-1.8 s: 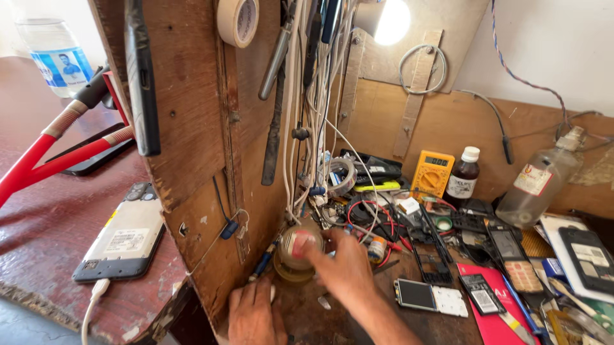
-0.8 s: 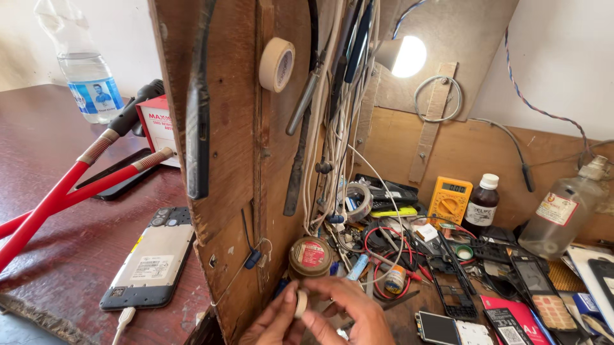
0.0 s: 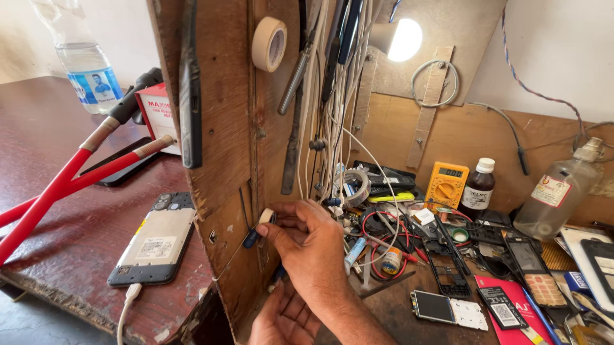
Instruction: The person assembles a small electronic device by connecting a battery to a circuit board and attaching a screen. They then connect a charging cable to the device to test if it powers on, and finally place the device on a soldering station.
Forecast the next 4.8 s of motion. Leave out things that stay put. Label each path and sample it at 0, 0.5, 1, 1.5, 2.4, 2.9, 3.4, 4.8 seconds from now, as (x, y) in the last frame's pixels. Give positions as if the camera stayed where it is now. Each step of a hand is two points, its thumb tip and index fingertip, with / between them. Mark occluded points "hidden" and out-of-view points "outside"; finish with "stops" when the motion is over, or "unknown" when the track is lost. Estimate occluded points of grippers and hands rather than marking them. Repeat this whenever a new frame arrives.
round jar with red-labelled lid: (306, 239) (306, 239) (311, 242) (307, 239) (297, 252) hidden hidden (307, 271)
small roll of masking tape: (266, 219) (297, 216) (297, 216) (297, 216) (294, 211) (297, 214) hidden hidden
left hand: (277, 284)/(299, 279) (287, 286)/(285, 270) (314, 273)/(303, 226) (308, 282)/(295, 244) (303, 298)/(289, 271) (300, 272)/(292, 252) (306, 241)/(292, 209) (316, 290)/(292, 241)
right hand: (262, 228)/(271, 210) (302, 238)/(309, 220) (345, 278)/(348, 276) (319, 241)/(326, 231) (293, 219)/(306, 216) (295, 222)/(312, 217) (298, 219)/(312, 223) (308, 236)/(310, 227)

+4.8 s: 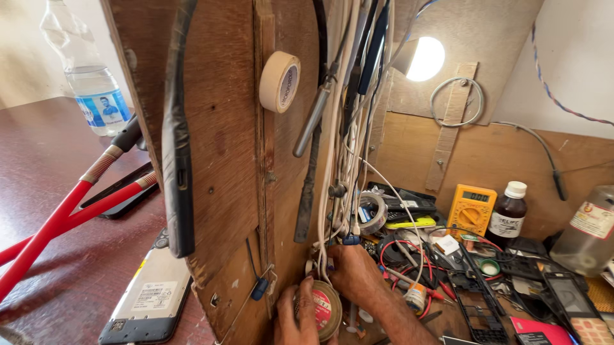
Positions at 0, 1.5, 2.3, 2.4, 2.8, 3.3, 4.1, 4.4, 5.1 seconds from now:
round jar with red-labelled lid: (320, 309) (317, 286) (318, 286) (319, 282) (324, 284) (331, 286) (315, 293) (315, 293) (321, 288)
small roll of masking tape: hidden (414, 244) (280, 172) (277, 169) (275, 184) stops
syringe tube with blue label: (376, 291) (376, 291) (376, 291) (376, 291) (376, 291) (376, 291) (376, 291) (376, 291) (359, 273)
left hand: (331, 329)/(304, 274) (358, 336)/(335, 288) (348, 305)/(326, 277) (347, 305)/(325, 278) (352, 316)/(326, 279) (341, 316)/(333, 269) (368, 344)/(364, 297) (367, 334)/(365, 315) (337, 324)/(313, 267)
right hand: (322, 271)/(324, 260) (388, 254)/(407, 229) (278, 188)/(290, 160) (273, 185)/(284, 158) (303, 226)/(332, 189) (405, 273)/(414, 278) (431, 236)/(416, 263) (416, 272)/(420, 284) (368, 274)/(380, 272)

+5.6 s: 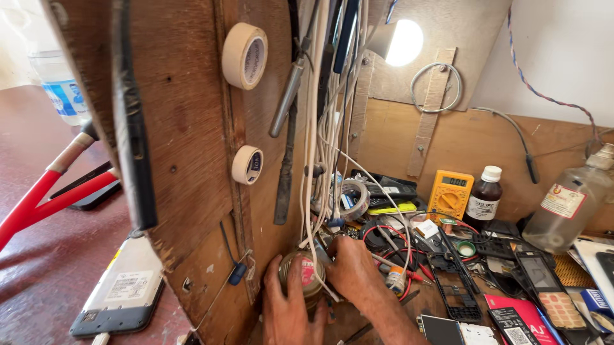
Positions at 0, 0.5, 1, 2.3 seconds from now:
round jar with red-labelled lid: (303, 276) (293, 321) (297, 325) (304, 307)
left hand: (322, 304)/(298, 250) (293, 320)/(281, 298) (293, 322)/(285, 304) (324, 334)/(302, 293)
right hand: (325, 259)/(332, 254) (320, 256)/(340, 262) (312, 252)/(315, 251) (315, 267)/(325, 262)

